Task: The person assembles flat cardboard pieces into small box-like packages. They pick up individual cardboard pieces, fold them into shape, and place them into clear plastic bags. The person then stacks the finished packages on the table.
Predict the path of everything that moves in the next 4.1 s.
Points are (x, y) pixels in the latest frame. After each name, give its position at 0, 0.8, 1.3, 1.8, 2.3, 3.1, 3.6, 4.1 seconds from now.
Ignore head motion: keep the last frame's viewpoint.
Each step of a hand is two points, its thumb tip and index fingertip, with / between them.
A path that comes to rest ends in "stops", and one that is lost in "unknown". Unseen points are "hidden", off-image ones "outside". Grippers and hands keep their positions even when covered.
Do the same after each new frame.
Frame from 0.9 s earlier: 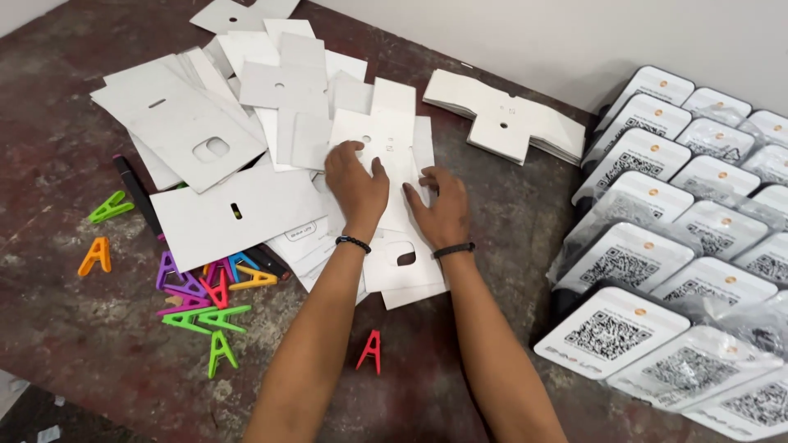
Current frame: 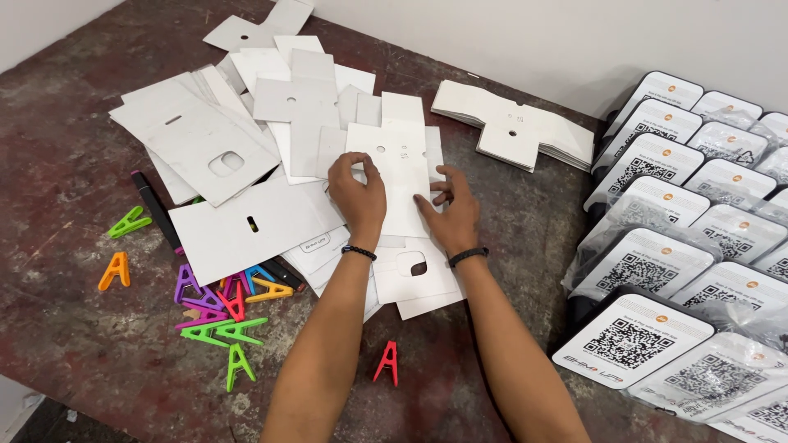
white T-shaped cardboard piece with hole and markings: (398, 159) (414, 151) (409, 149) (413, 150) (412, 150) (406, 149) (409, 139) (437, 160)
greyish T-shaped cardboard piece with hole: (346, 146) (360, 150) (361, 148) (369, 154) (370, 156) (384, 164) (409, 150) (434, 162)
long rectangular white cardboard sheet with slot: (265, 223) (265, 223) (281, 217) (268, 227) (251, 244) stops
left hand: (365, 161)/(366, 160) (389, 180)/(360, 166) (390, 179)/(360, 143) (365, 175)/(348, 149) (379, 176)/(321, 162) (372, 164)/(348, 150) (382, 158)/(378, 151) (404, 169)/(399, 146)
right hand: (417, 199)/(439, 170) (442, 183)/(459, 164) (431, 188)/(457, 161) (435, 185)/(458, 161) (432, 186)/(455, 160) (425, 190)/(437, 171) (440, 178)/(447, 183) (442, 181)/(448, 166)

